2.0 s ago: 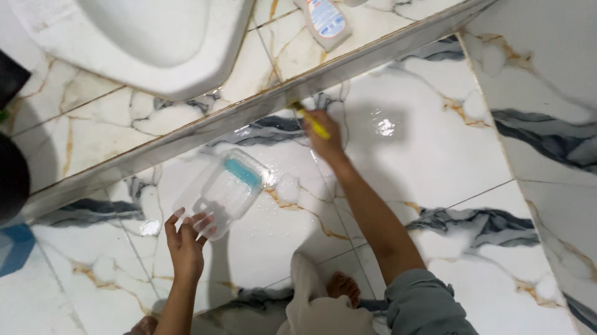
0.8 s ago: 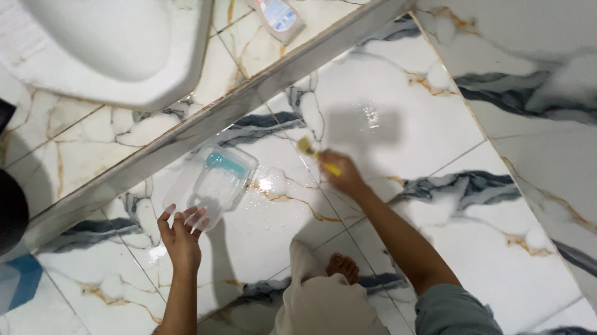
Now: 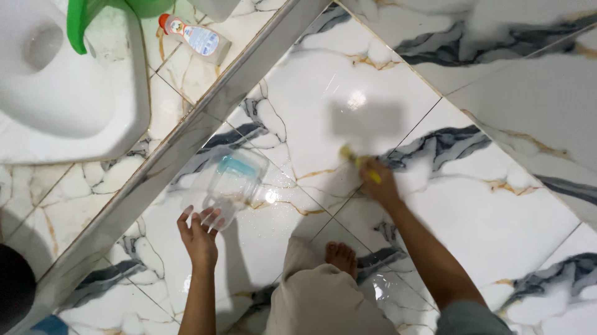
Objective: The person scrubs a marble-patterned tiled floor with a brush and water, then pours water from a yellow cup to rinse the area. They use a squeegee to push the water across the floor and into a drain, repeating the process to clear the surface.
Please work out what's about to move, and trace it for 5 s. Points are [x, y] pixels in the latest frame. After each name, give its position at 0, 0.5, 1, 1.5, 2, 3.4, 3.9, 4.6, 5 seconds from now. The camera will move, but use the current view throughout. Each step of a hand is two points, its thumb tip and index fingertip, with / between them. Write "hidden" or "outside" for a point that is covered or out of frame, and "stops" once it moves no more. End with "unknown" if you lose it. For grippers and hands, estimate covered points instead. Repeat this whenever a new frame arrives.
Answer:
yellow-handled brush: [360, 164] [315, 124] [299, 147] [299, 154] [276, 179] [282, 99] [280, 95] [324, 158] [369, 183]
clear plastic container: [224, 188] [233, 188] [219, 195] [232, 193] [244, 187] [218, 208] [191, 216] [187, 220] [206, 207]
left hand: [195, 215]/[192, 208] [203, 214]/[200, 206] [191, 224]/[187, 217] [207, 219]/[202, 212] [217, 207]/[211, 201] [192, 239]/[187, 233] [170, 252]/[164, 247] [162, 260]/[157, 255] [176, 237]/[171, 231]
right hand: [359, 169]/[358, 166] [321, 125]/[319, 125] [298, 140]/[302, 141] [296, 159]/[297, 158] [278, 179]/[277, 178] [283, 109]/[286, 111] [281, 114]/[283, 113] [326, 169]/[325, 173] [366, 190]/[368, 189]

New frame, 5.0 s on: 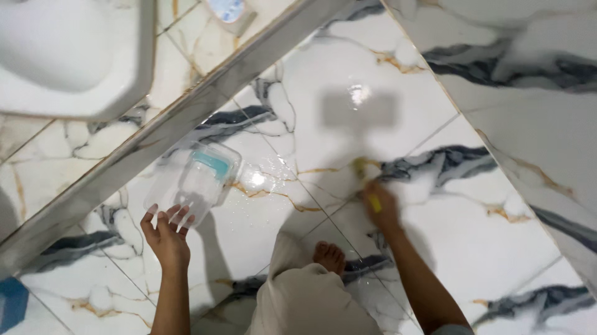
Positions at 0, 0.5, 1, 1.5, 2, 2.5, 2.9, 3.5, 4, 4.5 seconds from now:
yellow-handled brush: [368, 185] [357, 218] [392, 253] outside outside outside [376, 315] outside outside outside
clear plastic container: [195, 186] [230, 159] [254, 195] [281, 215] [289, 211] [334, 237] [371, 248] [325, 285] outside outside
left hand: [160, 214]/[155, 207] [192, 179]/[188, 168] [210, 195]/[211, 180] [258, 201]/[260, 183] [248, 202]/[249, 186] [296, 232]/[296, 214] [328, 242]/[332, 223] [292, 261]/[298, 246] [321, 321]/[330, 305] outside
right hand: [364, 192]/[366, 191] [362, 218]/[362, 217] [386, 256]/[385, 252] outside outside/[391, 334] outside [370, 327]/[380, 325] outside outside outside

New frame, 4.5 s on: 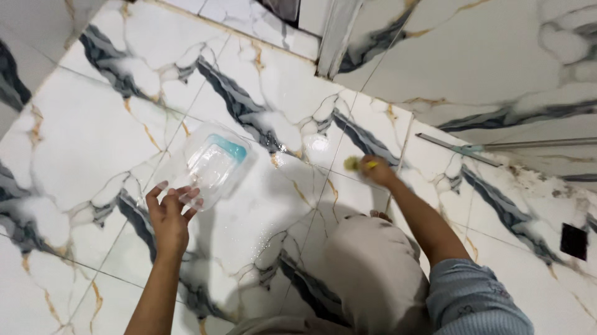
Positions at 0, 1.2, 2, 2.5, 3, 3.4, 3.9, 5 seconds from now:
yellow-handled brush: [361, 165] [304, 131] outside outside outside stops
clear plastic container: [209, 168] [301, 128] outside outside outside stops
left hand: [171, 192]/[166, 185] [282, 150]/[271, 149] outside outside outside [243, 241]/[195, 235] outside outside
right hand: [361, 165]/[363, 164] [329, 161]/[317, 130] [228, 240]/[214, 240] [229, 229]/[219, 230] [261, 185]/[251, 182] [315, 160]/[307, 166] outside unknown

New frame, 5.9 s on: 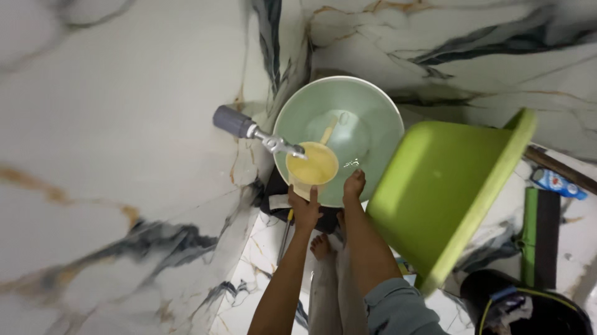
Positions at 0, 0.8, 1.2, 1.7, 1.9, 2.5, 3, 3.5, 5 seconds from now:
pale yellow water dipper cup: [312, 166] [308, 130] [310, 141] [310, 168] [314, 208] outside outside outside outside
left hand: [315, 189]/[295, 184] [295, 167]/[274, 158] [286, 198]/[268, 191] [278, 207]/[270, 198] [275, 215]/[270, 204] outside outside outside outside
right hand: [357, 166]/[356, 165] [339, 147]/[334, 134] [327, 161]/[332, 162] [322, 183]/[318, 198] [319, 222]/[312, 234] outside outside outside outside

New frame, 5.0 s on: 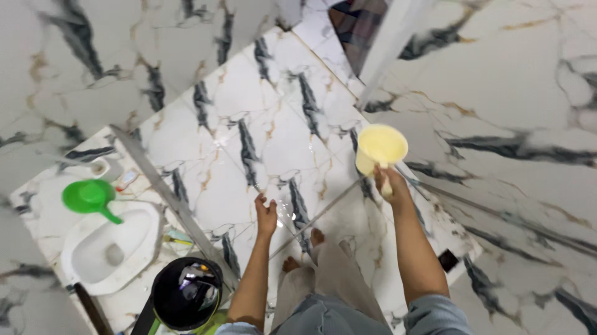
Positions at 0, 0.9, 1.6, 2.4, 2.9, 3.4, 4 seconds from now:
pale yellow water dipper cup: [381, 150] [392, 57] [387, 124] [274, 95] outside outside outside
left hand: [274, 199]/[261, 192] [279, 187]/[265, 184] [274, 196]/[260, 195] [252, 277]/[235, 284] outside outside outside
right hand: [380, 164]/[375, 161] [373, 70]/[374, 70] [386, 135]/[384, 136] [276, 145]/[278, 127] outside outside outside

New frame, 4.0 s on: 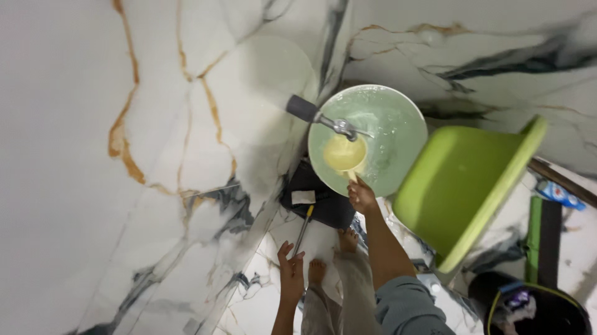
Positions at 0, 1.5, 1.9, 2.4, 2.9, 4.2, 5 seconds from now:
pale yellow water dipper cup: [344, 153] outside outside outside outside outside [377, 311]
left hand: [299, 257]/[288, 243] outside outside outside outside outside [321, 285]/[317, 260]
right hand: [350, 182]/[353, 172] outside outside outside outside outside [362, 318]/[360, 305]

